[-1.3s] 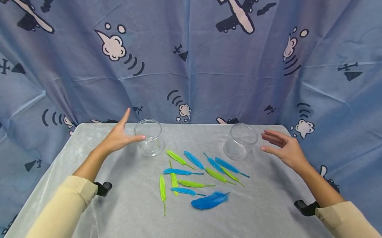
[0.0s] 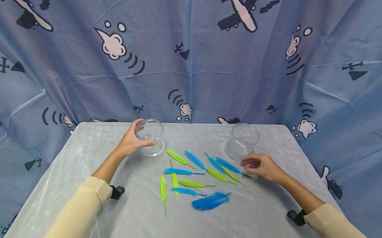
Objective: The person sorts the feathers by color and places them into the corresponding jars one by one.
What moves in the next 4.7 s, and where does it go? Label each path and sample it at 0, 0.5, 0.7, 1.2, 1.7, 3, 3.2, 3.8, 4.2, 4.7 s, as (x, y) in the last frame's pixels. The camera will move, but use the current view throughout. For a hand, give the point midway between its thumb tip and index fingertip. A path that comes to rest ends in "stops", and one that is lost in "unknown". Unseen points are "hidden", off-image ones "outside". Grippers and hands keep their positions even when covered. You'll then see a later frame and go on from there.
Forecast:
small blue feather: (230, 166) (230, 166) (229, 166) (229, 167) (230, 164) (208, 131) (203, 125) (182, 124) (168, 124) (162, 125)
right hand: (248, 166) (245, 169) (243, 169) (244, 169) (244, 168) (224, 136) (219, 129) (199, 123) (184, 119) (177, 119)

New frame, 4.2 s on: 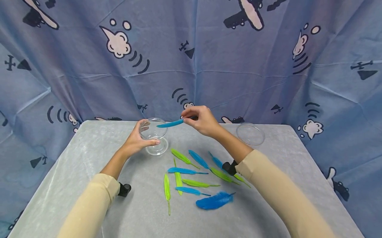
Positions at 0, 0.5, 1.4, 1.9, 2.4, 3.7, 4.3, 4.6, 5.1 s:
small blue feather: (172, 124) (166, 124) (162, 134) (155, 138) stops
right hand: (189, 118) (182, 119) (168, 125) (187, 127) (207, 136) (215, 152) (215, 152) (215, 150) (212, 140)

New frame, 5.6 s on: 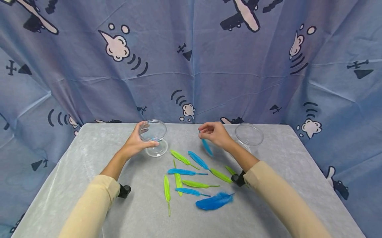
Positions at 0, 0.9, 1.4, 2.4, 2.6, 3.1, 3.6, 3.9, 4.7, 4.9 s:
small blue feather: (207, 146) (188, 132) (179, 124) (155, 125) (154, 130) (157, 137) (155, 148) stops
right hand: (205, 133) (189, 121) (182, 110) (163, 113) (161, 118) (162, 126) (176, 126) (186, 132) (198, 149) (198, 150)

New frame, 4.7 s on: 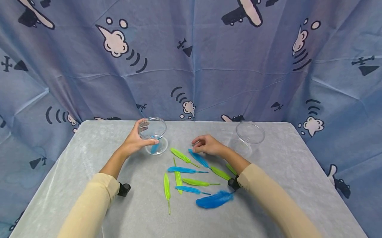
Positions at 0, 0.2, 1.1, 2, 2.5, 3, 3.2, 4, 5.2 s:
small blue feather: (199, 159) (199, 159) (199, 158) (198, 138) (188, 130) (182, 114) (181, 108) (163, 114) (155, 135)
right hand: (199, 147) (198, 148) (198, 148) (200, 126) (197, 119) (195, 103) (194, 98) (176, 105) (164, 126)

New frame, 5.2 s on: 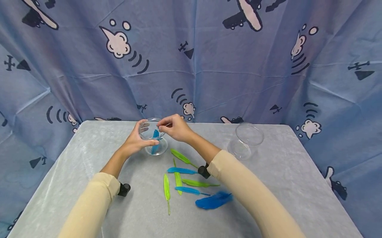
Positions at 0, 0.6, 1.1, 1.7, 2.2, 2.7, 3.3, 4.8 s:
large dark blue feather: (214, 201) (214, 201) (214, 201) (214, 201) (214, 201) (214, 202) (214, 204) (191, 162)
right hand: (165, 127) (187, 129) (204, 147) (216, 172) (223, 187) (225, 191) (224, 190) (207, 153)

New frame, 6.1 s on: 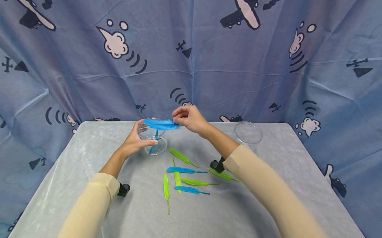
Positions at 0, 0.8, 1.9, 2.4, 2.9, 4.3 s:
large dark blue feather: (162, 124) (154, 129) stops
right hand: (180, 119) (169, 121) (187, 134) (197, 153) (202, 165) (204, 170)

